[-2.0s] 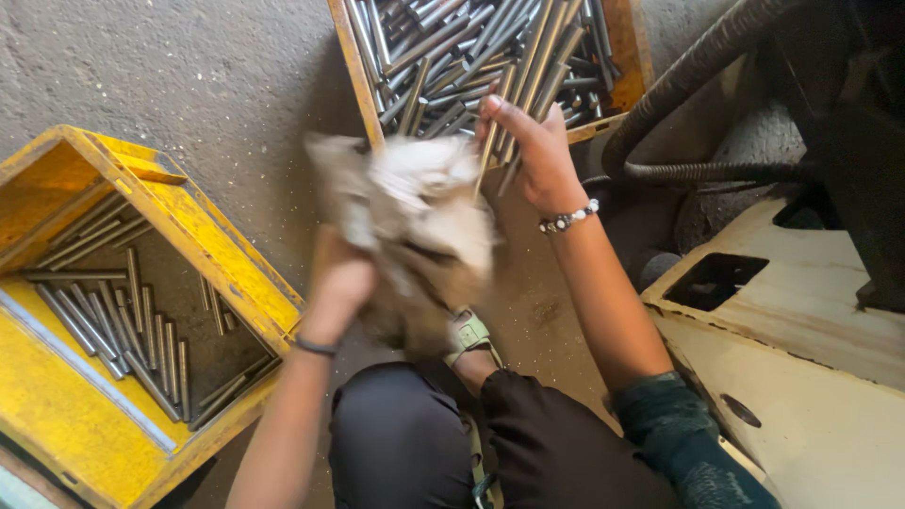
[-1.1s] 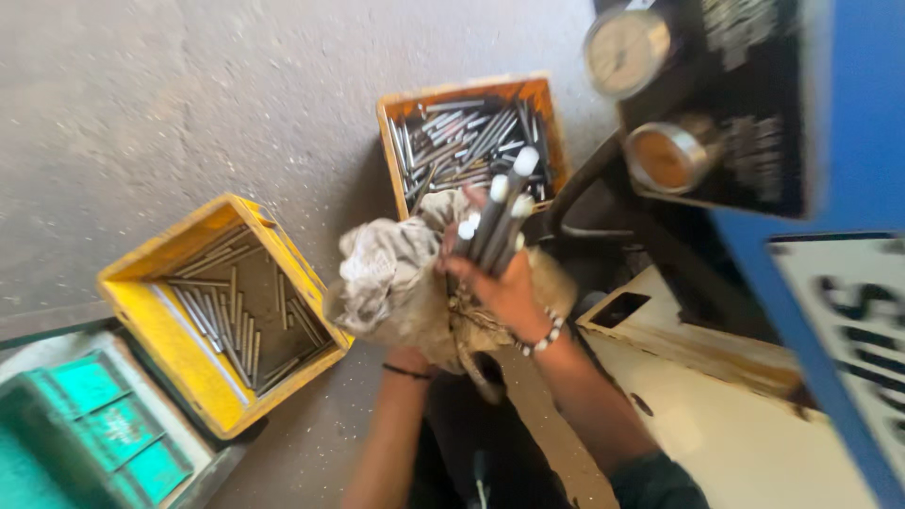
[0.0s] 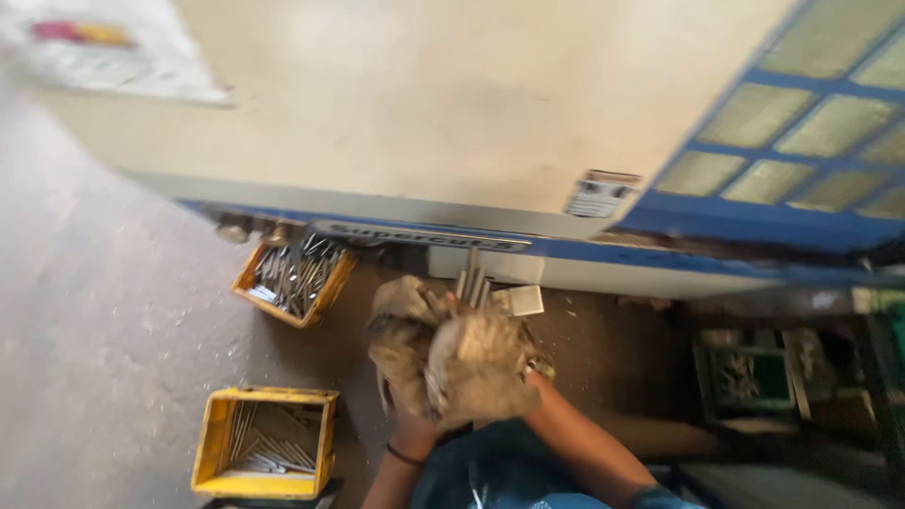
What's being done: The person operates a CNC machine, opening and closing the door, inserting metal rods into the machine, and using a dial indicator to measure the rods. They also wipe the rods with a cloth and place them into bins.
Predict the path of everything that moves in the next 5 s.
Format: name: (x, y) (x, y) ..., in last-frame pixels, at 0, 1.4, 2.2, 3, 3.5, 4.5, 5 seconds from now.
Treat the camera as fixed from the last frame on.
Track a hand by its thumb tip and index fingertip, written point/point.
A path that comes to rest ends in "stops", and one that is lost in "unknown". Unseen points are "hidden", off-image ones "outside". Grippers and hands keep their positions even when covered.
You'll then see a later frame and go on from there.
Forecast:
beige wiping cloth: (445, 356) (589, 317) outside (855, 441) (892, 452) outside outside
bunch of steel rods: (472, 286) outside hidden hidden hidden hidden hidden
left hand: (458, 382)/(419, 331) (591, 337)/(591, 325) outside (877, 405)/(889, 395) outside outside outside
right hand: (457, 313)/(452, 308) outside outside (860, 453)/(861, 459) outside outside outside

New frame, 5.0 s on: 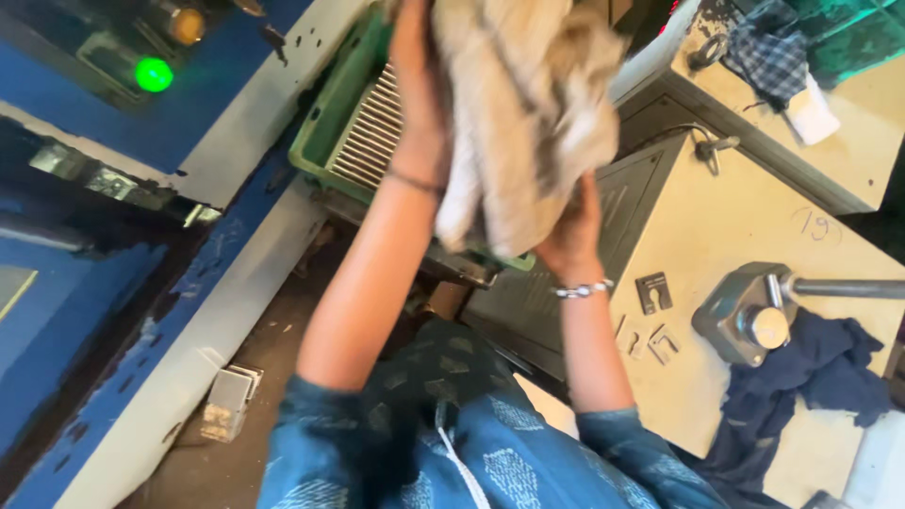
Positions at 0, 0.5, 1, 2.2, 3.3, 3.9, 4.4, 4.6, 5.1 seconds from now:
beige wiping cloth: (523, 113) (335, 282) (251, 394) outside outside outside outside outside outside
left hand: (413, 1)/outside (396, 329)/(300, 294) (254, 383)/(217, 402) outside outside outside outside outside outside
right hand: (588, 171)/(538, 150) (343, 267)/(322, 277) (253, 369)/(252, 384) outside outside outside outside outside outside

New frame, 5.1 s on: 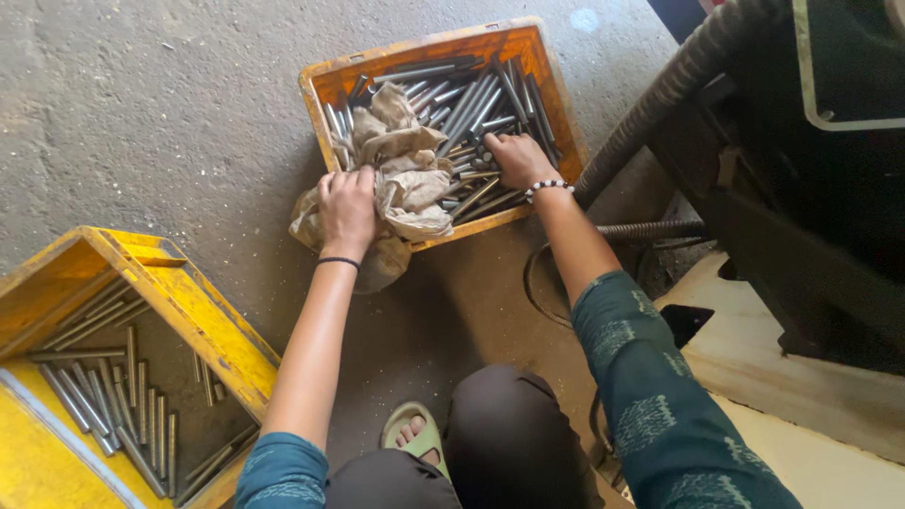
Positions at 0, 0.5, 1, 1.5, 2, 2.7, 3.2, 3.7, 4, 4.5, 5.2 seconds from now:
beige wiping cloth: (385, 181) (429, 160) (415, 340) (454, 471) (316, 147) hidden hidden hidden hidden (388, 139) (388, 139)
bunch of steel rods: (498, 144) (556, 97) (576, 231) (865, 476) outside outside outside outside hidden hidden hidden
left hand: (376, 168)/(378, 145) (461, 165)/(467, 89) (387, 422)/(422, 372) outside/(503, 500) (654, 327)/(537, 14) outside unknown
right hand: (490, 166)/(477, 137) (513, 70)/(491, 42) (579, 140)/(478, 163) (885, 300)/(727, 256) outside outside unknown

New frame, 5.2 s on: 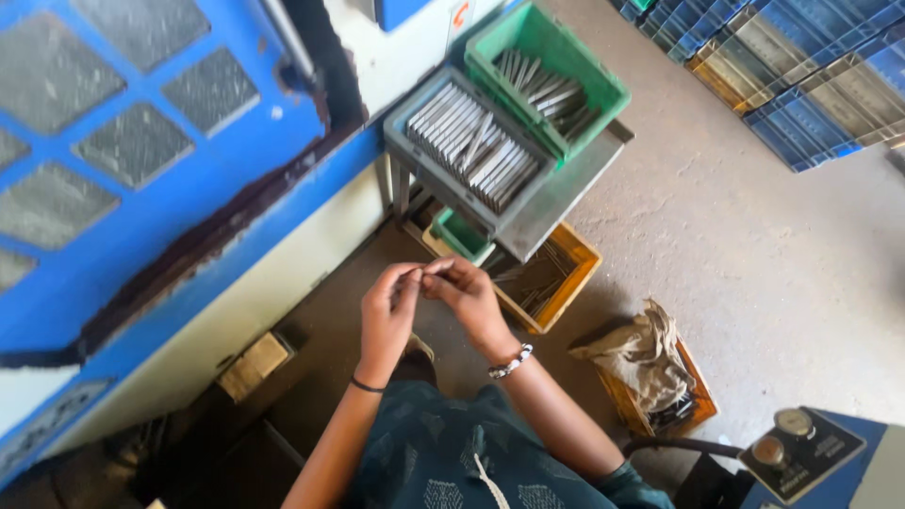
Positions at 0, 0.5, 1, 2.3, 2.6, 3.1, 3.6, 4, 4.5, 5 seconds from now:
single steel rod: hidden hidden (484, 181) (291, 119) (234, 149) (236, 202) (232, 231) (227, 256) (254, 277) (240, 264)
blue sliding machine door with windows and bar handle: (113, 148) (113, 148) (113, 148) (113, 148) outside outside outside outside outside outside
left hand: (415, 275)/(418, 270) (365, 205)/(369, 204) (285, 120)/(242, 103) (343, 67)/(319, 63) (335, 54)/(299, 48) (307, 97)/(281, 93) (289, 124)/(269, 117) (272, 134)/(254, 131) (263, 136)/(244, 134) (267, 128)/(249, 126)
right hand: (427, 280)/(426, 271) (479, 198)/(489, 206) (477, 178)/(480, 192) (311, 135)/(300, 111) (228, 151)/(229, 145) (223, 210)/(230, 207) (219, 241)/(221, 235) (231, 267)/(238, 258) (265, 284)/(269, 270) (247, 274)/(250, 262)

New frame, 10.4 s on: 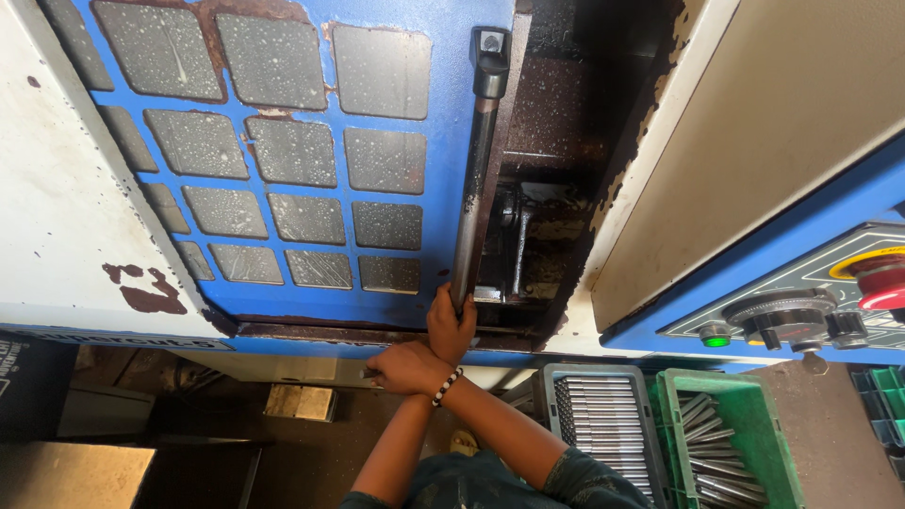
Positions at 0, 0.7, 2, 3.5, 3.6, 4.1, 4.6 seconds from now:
single steel rod: (372, 372) (370, 375) (342, 377) (385, 354) (378, 355) (303, 371) (241, 376)
blue sliding machine door with windows and bar handle: (249, 151) (249, 151) (249, 151) (249, 151) (232, 148) (161, 145) (87, 144)
left hand: (469, 296)/(456, 283) (468, 297)/(454, 286) (438, 308)/(429, 299) (494, 314)/(485, 305) (488, 314)/(479, 306) (437, 317)/(427, 316) (376, 328)/(365, 333)
right hand: (373, 381)/(374, 376) (373, 383)/(374, 376) (345, 387)/(352, 379) (384, 366)/(375, 350) (378, 365)/(370, 349) (308, 383)/(291, 368) (240, 398)/(221, 391)

